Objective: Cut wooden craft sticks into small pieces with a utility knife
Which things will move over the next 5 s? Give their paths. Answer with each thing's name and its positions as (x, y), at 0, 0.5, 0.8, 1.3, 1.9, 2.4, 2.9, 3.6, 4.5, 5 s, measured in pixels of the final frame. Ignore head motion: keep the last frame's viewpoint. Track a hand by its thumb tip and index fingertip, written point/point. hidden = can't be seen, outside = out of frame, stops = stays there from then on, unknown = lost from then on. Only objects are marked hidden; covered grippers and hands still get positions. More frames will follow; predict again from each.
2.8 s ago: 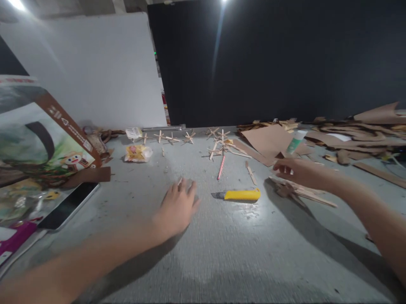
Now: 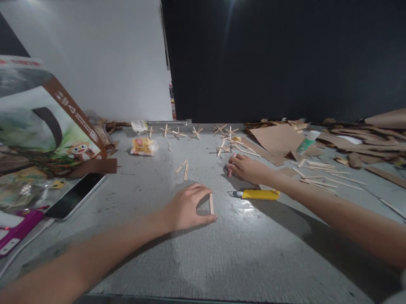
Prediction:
pink pencil: hidden (243, 165) (245, 166) (249, 167) (255, 154) (262, 147) (262, 156) (257, 163) (248, 203) (245, 193)
yellow utility knife: (258, 194) (258, 194) (258, 194) (258, 194) (258, 194) (258, 194) (258, 194) (258, 194) (267, 198) (255, 174)
wooden craft stick: (211, 203) (203, 194) (200, 190) (200, 190) (199, 188) (198, 188) (198, 187) (198, 188) (205, 198) (205, 196)
left hand: (216, 220)/(216, 195) (208, 205)/(207, 187) (204, 200)/(203, 185) (204, 200)/(203, 183) (199, 196)/(201, 179) (200, 198)/(200, 182) (201, 198)/(201, 182) (200, 198)/(200, 184) (209, 211)/(211, 192) (207, 210)/(211, 191)

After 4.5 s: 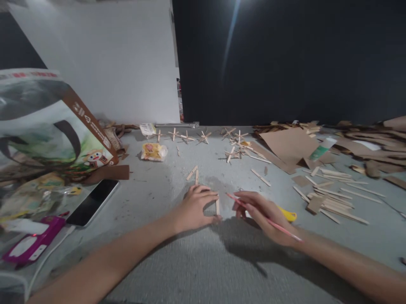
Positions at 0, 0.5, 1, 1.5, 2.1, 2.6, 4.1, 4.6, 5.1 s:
pink pencil: (265, 218) (260, 206) (252, 208) stops
yellow utility knife: (285, 215) (270, 187) stops
left hand: (222, 220)/(223, 200) (219, 219)/(223, 200) (221, 220)/(222, 199) (222, 220)/(223, 198) (223, 220)/(223, 196) (222, 219)/(223, 196) (220, 217)/(222, 192) (220, 217)/(223, 198) (220, 217)/(222, 198)
right hand: (247, 203)/(232, 197) (236, 195)/(228, 196) (228, 207)/(228, 210) (227, 208)/(230, 211) stops

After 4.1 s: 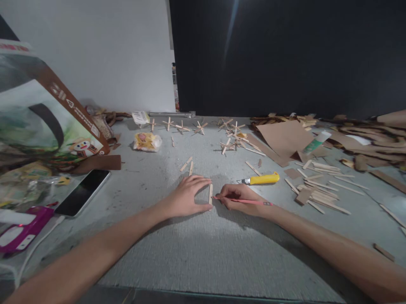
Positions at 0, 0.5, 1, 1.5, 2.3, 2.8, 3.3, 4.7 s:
pink pencil: (243, 201) (242, 200) (243, 200) (242, 200) (242, 201) (252, 197) (248, 204) (244, 209)
left hand: (212, 207)/(215, 184) (212, 208)/(216, 190) (212, 208)/(215, 189) (212, 208)/(215, 190) (212, 208)/(215, 190) (206, 194)/(219, 192) (207, 198)/(208, 200) (205, 198)/(205, 200)
right hand: (219, 203)/(222, 204) (220, 202)/(221, 203) (220, 202)/(221, 203) (220, 202)/(221, 203) (219, 203)/(221, 204) (226, 189)/(225, 191) (225, 202)/(225, 206) (220, 206)/(221, 209)

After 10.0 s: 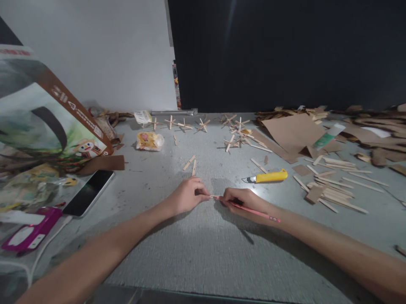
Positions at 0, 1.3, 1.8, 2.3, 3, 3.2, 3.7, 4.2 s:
pink pencil: (250, 210) (251, 212) (251, 204) (230, 209) stops
yellow utility knife: (269, 177) (269, 177) (269, 177) (269, 177) (269, 177) (263, 178) (263, 171) (248, 182)
wooden craft stick: (213, 197) (212, 196) (213, 194) (207, 189) (206, 185) (205, 185) (205, 188) (208, 187)
left hand: (208, 197)/(208, 199) (208, 197)/(208, 198) (205, 189)/(205, 194) (189, 179)/(201, 180) (199, 188)/(198, 194) (198, 188)/(198, 195) (206, 190)/(208, 183) (212, 198)/(213, 188)
right hand: (223, 204)/(225, 207) (224, 202)/(224, 204) (239, 193)/(227, 192) (239, 186)/(230, 186) (241, 182)/(233, 182) (246, 178)/(246, 171) (260, 172)/(262, 171) (240, 183)/(239, 185)

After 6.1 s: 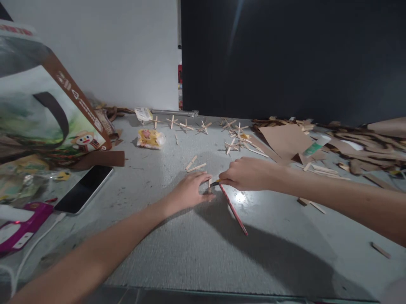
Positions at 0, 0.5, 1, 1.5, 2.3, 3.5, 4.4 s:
yellow utility knife: (222, 181) (216, 183) (217, 182) (232, 178) (243, 178) (230, 180) (230, 182)
wooden craft stick: (209, 185) (209, 185) (208, 186) (207, 186) (211, 169) stops
right hand: (222, 181)/(230, 184) (226, 179)/(227, 183) (221, 181)/(228, 183) (230, 180)/(230, 179) (238, 180)/(229, 168) (230, 186)/(221, 176) (231, 187)/(222, 177)

